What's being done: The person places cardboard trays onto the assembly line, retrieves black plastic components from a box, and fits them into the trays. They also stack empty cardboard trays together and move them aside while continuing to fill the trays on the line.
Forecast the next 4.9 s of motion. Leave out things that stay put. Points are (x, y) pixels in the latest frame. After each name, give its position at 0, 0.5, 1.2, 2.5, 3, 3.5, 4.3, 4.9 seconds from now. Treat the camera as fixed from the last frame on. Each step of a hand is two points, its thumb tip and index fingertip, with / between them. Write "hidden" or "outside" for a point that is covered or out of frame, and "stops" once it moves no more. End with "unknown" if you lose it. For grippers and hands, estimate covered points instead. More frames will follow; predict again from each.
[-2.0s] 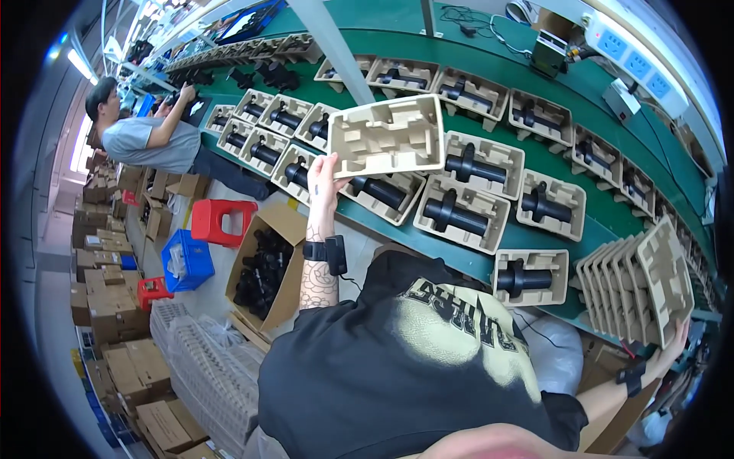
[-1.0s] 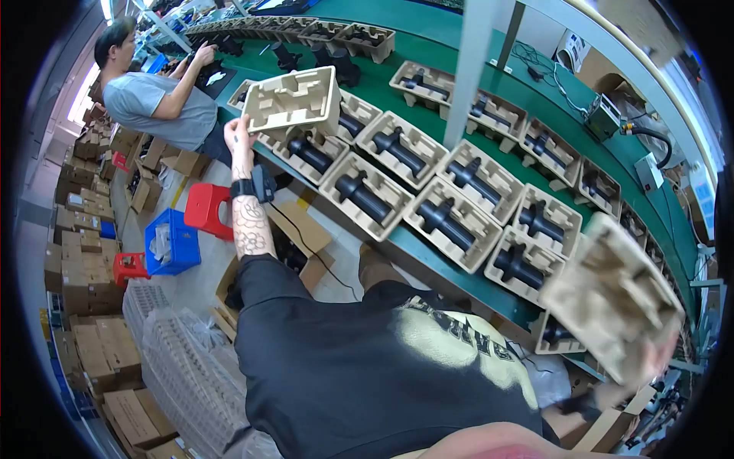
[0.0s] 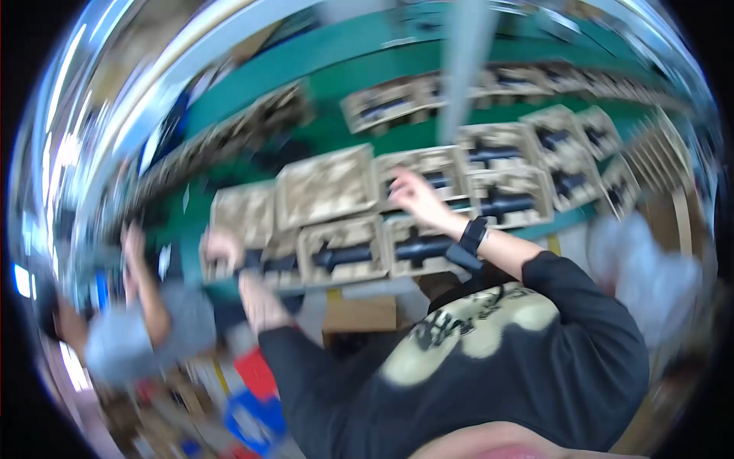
molded cardboard tray: hidden (682, 162) (672, 146) (498, 193) (418, 213) (313, 281) (335, 240) (354, 240)
molded cardboard tray: hidden (672, 171) (663, 160) (502, 253) (443, 264) (414, 237) (438, 160) (429, 158)
left hand: (230, 222)/(236, 213) (595, 197)/(587, 201) (660, 125)/(656, 129) (448, 254)/(445, 247) (383, 260)/(375, 243) (286, 325)/(270, 310) (290, 261)/(293, 255) (279, 151)/(274, 146)
right hand: (394, 197)/(393, 173) (699, 206)/(698, 203) (686, 172)/(683, 167) (555, 193)/(538, 146) (477, 197)/(463, 173) (441, 213)/(448, 211) (489, 170)/(492, 155) (376, 118)/(369, 95)

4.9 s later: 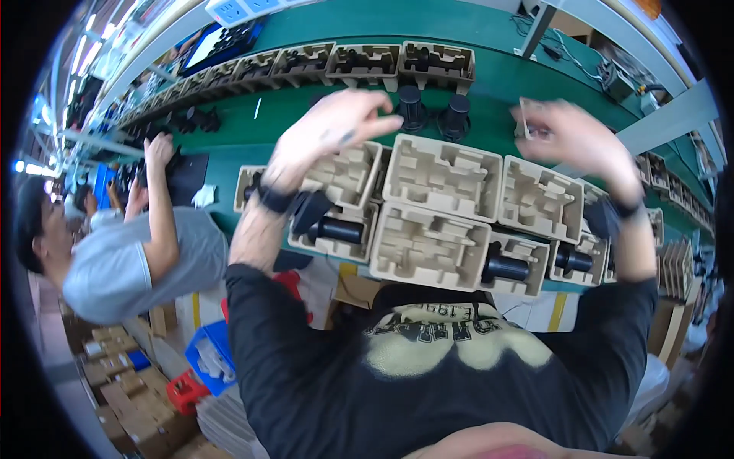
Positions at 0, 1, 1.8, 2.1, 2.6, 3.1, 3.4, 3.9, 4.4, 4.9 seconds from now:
black plastic component: (455, 117) (563, 238) (549, 197) (528, 198) stops
black plastic component: (411, 109) (370, 103) (415, 184) (427, 198) (466, 217) (432, 170) (416, 180) (405, 179) stops
black plastic component: (351, 121) (351, 121) (351, 121) (351, 121) (351, 121) (351, 121) (358, 109) (381, 183) (310, 171) (285, 165)
left hand: (396, 127)/(381, 114) (299, 115)/(314, 107) (368, 197)/(403, 207) (374, 203)/(406, 213) (423, 227)/(448, 248) (350, 126)/(348, 108) (366, 106)/(356, 90) (338, 179)/(370, 192) (278, 189)/(270, 171) (278, 179)/(266, 157)
right hand: (530, 150)/(523, 117) (596, 219)/(578, 224) (539, 200)/(549, 175) (523, 194)/(548, 175) (443, 260)/(446, 211) (462, 192)/(456, 154) (450, 190)/(433, 157) (350, 199)/(361, 145) (322, 179)/(316, 156) (321, 175)/(290, 155)

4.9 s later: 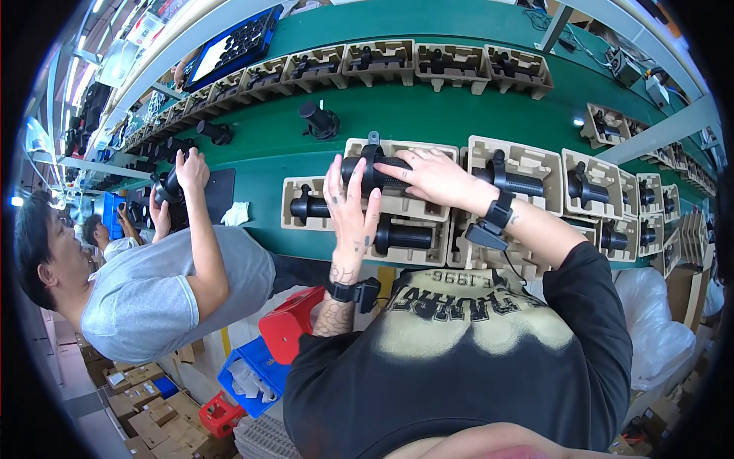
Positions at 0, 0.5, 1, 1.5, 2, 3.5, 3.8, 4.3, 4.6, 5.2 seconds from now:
black plastic component: (320, 120) (320, 120) hidden hidden hidden (500, 224) (546, 236) (493, 247) stops
cardboard tray with black component: (518, 70) (518, 70) (529, 73) (550, 86) (581, 118) (598, 122) stops
cardboard tray with black component: (452, 64) (452, 64) (469, 73) (482, 80) (519, 112) (550, 119) stops
cardboard tray with black component: (380, 60) (380, 60) (407, 67) (429, 75) (447, 87) (481, 99) stops
cardboard tray with black component: (315, 67) (315, 67) (334, 72) (352, 78) (368, 84) (392, 100) (392, 100) (392, 100) (383, 98) (391, 90)
left hand: (376, 187)/(362, 162) (337, 156)/(333, 131) (355, 64)/(356, 53) (376, 87)/(378, 76) (405, 104)/(423, 96) (456, 240)/(466, 201) (417, 226)/(422, 201) (451, 245)/(464, 229) (412, 106)/(420, 94) (430, 112)/(435, 108)
right hand: (414, 180)/(383, 159) (583, 277)/(541, 243) (525, 91)/(518, 65) (520, 109)/(517, 99) (560, 145)/(554, 135) (477, 259)/(480, 200) (546, 267)/(556, 231) (518, 253)/(513, 233) (562, 232)/(560, 217) (579, 269)/(580, 258)

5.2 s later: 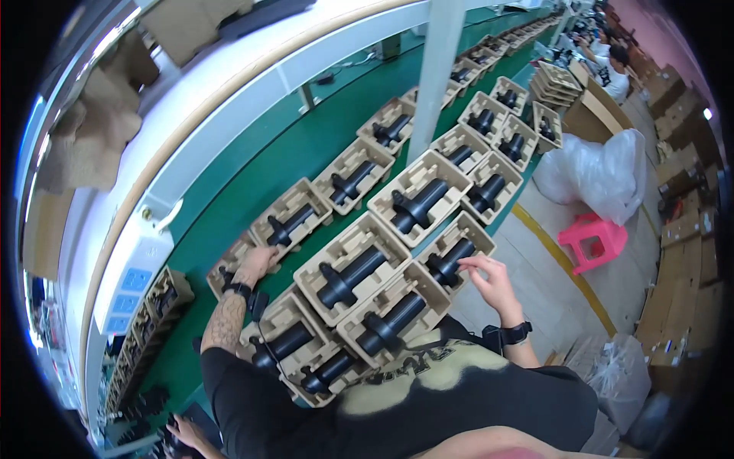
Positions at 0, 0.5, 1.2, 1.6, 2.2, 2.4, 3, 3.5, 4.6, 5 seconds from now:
black plastic component: (200, 343) (200, 343) (200, 343) (187, 356) (382, 335) (471, 247) (458, 240) (427, 354) (431, 403) hidden
cardboard tray with black component: (237, 266) (239, 272) (257, 249) stops
left hand: (273, 260)/(274, 253) (275, 255)/(277, 252) (210, 331)/(197, 328) (197, 339)/(193, 340) (351, 365)/(375, 355) (321, 378)/(333, 359) (325, 384)/(326, 373) (391, 360)/(361, 344) (433, 396)/(434, 389) (443, 368)/(441, 363)
right hand: (472, 266)/(464, 259) (460, 264)/(451, 258) (451, 236)/(437, 229) (427, 303)/(415, 291) (409, 324)/(380, 294) (496, 251)/(483, 226) (472, 251)/(467, 225) (425, 349)/(396, 330) (393, 331)/(376, 334) (400, 336)/(388, 342)

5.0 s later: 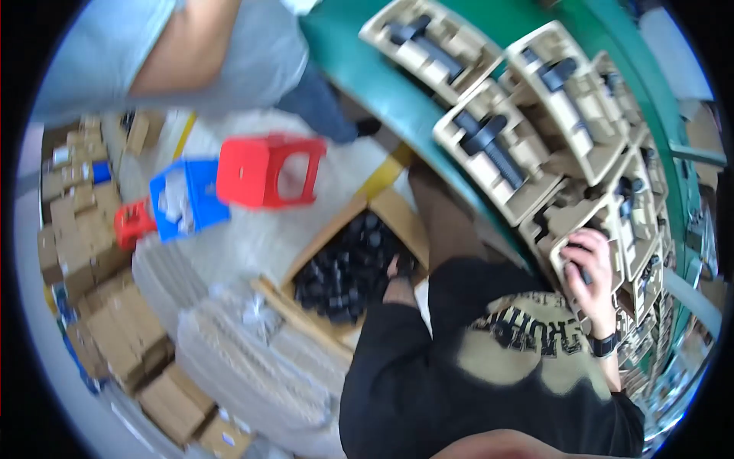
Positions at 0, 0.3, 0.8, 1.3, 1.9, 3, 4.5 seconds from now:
cardboard tray with black component: outside outside outside outside hidden (572, 23) (598, 48)
left hand: (396, 257)/(402, 253) (377, 239)/(377, 234) outside outside outside outside (563, 41)/(577, 44)
right hand: (574, 267)/(572, 252) (574, 267)/(572, 258) (579, 247)/(580, 241) (578, 247)/(581, 245) (574, 258)/(576, 257) (582, 247)/(583, 246) (568, 68)/(572, 44)

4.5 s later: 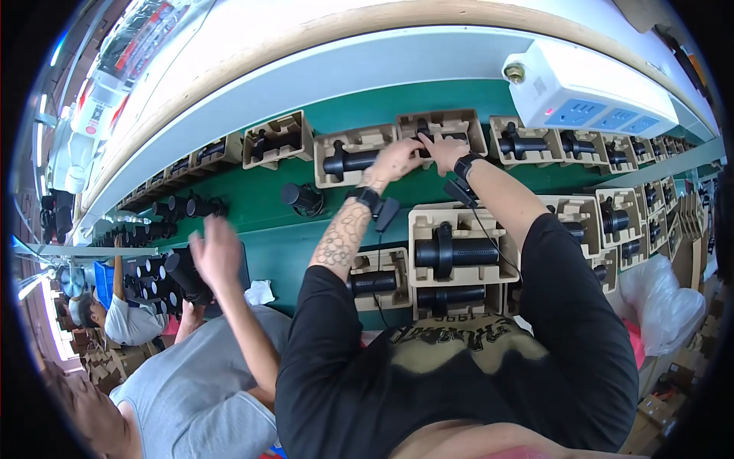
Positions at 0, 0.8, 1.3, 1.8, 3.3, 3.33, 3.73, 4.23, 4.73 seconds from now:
black plastic component: (304, 199) (304, 199) (286, 215) (272, 208) (627, 372) (632, 373) (675, 333) (713, 233) (714, 222)
cardboard tray with black component: (278, 138) (279, 144) (289, 149) (284, 150) hidden hidden hidden hidden hidden
left hand: (420, 158)/(427, 145) (314, 149)/(306, 146) (285, 162)/(291, 156) (293, 212)/(279, 188) (513, 320)/(520, 275) (543, 340)/(555, 300) (641, 332)/(645, 316) (681, 262)/(682, 251) (700, 220)/(697, 211)
right hand: (441, 164)/(424, 137) (359, 191)/(333, 172) (318, 225)/(293, 210) (351, 192)/(339, 178) (618, 367)/(612, 358) (620, 366)/(614, 358) (643, 330)/(652, 323) (703, 242)/(710, 231) (696, 224)/(699, 214)

